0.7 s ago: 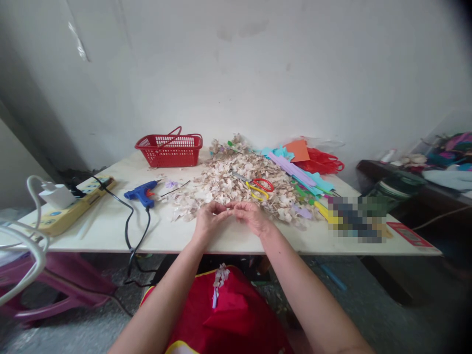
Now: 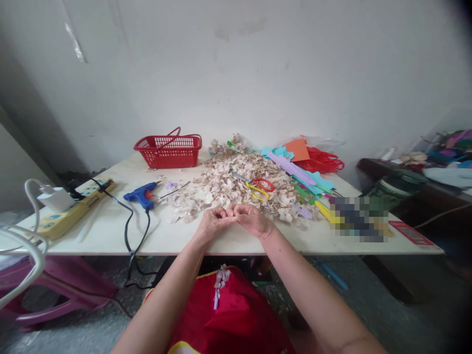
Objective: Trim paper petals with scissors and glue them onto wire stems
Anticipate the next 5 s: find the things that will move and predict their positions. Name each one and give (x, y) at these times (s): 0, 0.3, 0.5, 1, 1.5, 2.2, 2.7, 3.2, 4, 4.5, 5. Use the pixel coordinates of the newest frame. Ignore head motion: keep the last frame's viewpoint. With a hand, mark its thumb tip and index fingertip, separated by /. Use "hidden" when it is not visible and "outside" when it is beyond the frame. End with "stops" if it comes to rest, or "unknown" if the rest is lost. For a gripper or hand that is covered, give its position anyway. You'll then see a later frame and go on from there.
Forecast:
left hand: (238, 219)/(225, 221) (228, 209)/(222, 215) (227, 206)/(228, 203) (231, 209)/(231, 210) (230, 211)/(226, 214) (234, 207)/(233, 206) (234, 209)/(234, 209) (231, 208)/(231, 212) (233, 209)/(231, 215) (247, 197)/(241, 210) (243, 204)/(243, 211)
right hand: (240, 219)/(241, 221) (252, 200)/(250, 206) (242, 204)/(241, 209) (236, 207)/(234, 213) (235, 210)/(233, 216) (241, 202)/(237, 205) (238, 204)/(236, 208) (236, 205)/(234, 209) (233, 205)/(231, 209) (266, 186)/(266, 197) (295, 228)/(301, 214)

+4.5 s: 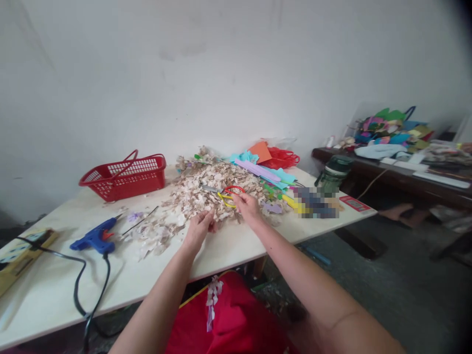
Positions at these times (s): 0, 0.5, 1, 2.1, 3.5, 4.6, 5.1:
lavender folded paper: (257, 170) (257, 170) (257, 170) (258, 171) (184, 192) hidden (249, 158)
left hand: (216, 212)/(214, 225) (215, 218)/(217, 226) (220, 217)/(221, 220) (222, 221)/(218, 231) (201, 206)/(202, 207) (216, 218)/(210, 229) (213, 213)/(212, 217)
right hand: (233, 195)/(236, 206) (268, 228)/(271, 213) (268, 227)/(271, 211) (270, 176)/(272, 166) (209, 203)/(211, 207) unknown

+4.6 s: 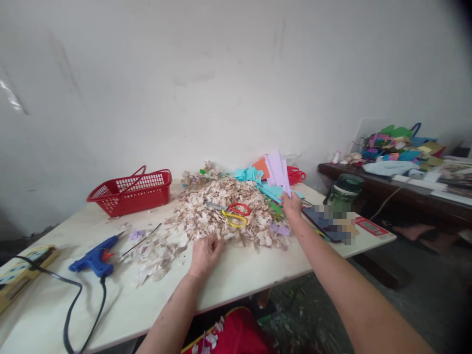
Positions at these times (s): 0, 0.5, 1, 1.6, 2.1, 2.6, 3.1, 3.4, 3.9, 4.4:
lavender folded paper: hidden (255, 175) (279, 172) (278, 193) (279, 199) stops
orange paper sheet: (260, 167) (260, 167) (260, 167) (260, 167) (260, 167) (265, 167) (266, 154) (267, 143) (240, 141) (215, 219)
left hand: (221, 240)/(214, 252) (218, 234)/(217, 237) (218, 236)/(217, 247) (225, 241)/(219, 254) (230, 247)/(224, 257) (232, 251)/(227, 260) (230, 249)/(226, 258) (228, 247)/(224, 257) (215, 230)/(215, 223) (200, 243)/(203, 237)

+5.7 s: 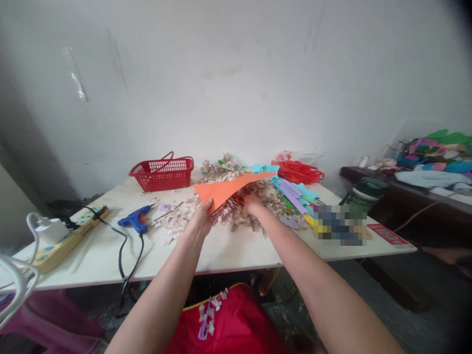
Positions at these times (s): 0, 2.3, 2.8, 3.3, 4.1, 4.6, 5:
orange paper sheet: (230, 187) (233, 187) (228, 191) (229, 197) (242, 214) (241, 219) (242, 220)
scissors with red and yellow handles: (240, 199) hidden hidden hidden (268, 285) (263, 286) (261, 285)
left hand: (212, 200)/(214, 197) (229, 204)/(229, 201) (227, 208)/(226, 203) (221, 210)/(222, 212) (223, 231)/(224, 226) (222, 236)/(222, 229) (223, 239)/(223, 231)

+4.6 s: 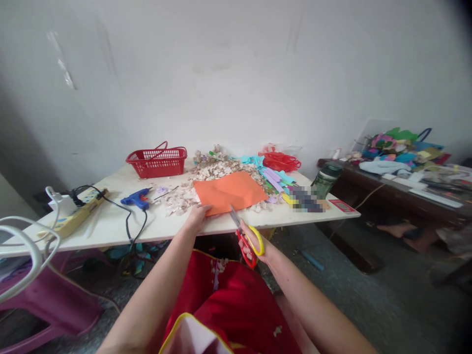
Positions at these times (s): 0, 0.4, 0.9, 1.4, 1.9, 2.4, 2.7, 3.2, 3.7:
orange paper sheet: (229, 193) (230, 194) (230, 194) (230, 196) (231, 196) (231, 196) (230, 196) (228, 196) (216, 188)
left hand: (214, 206)/(214, 201) (215, 208)/(215, 203) (214, 210)/(213, 204) (213, 211)/(213, 204) (214, 212)/(215, 206) (215, 210)/(216, 206) (215, 208)/(216, 204) (211, 198)/(212, 197) (204, 193)/(209, 190)

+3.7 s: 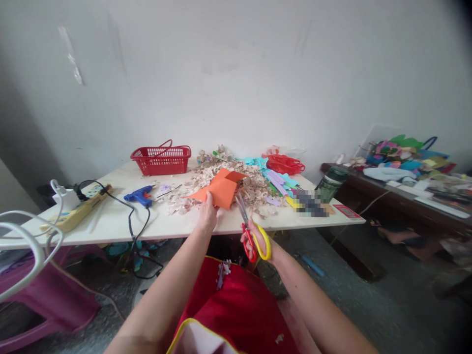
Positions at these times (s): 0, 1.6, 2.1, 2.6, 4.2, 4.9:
orange paper sheet: (221, 188) (227, 193) stops
scissors with red and yellow handles: (250, 230) (251, 250) (249, 245) (246, 241) hidden (247, 230)
left hand: (208, 193)/(213, 190) (228, 204)/(232, 202) (227, 205)/(231, 203) (227, 206)/(231, 202) (228, 207)/(232, 204) (227, 207)/(235, 205)
right hand: (250, 219)/(243, 239) (250, 236)/(240, 244) unknown

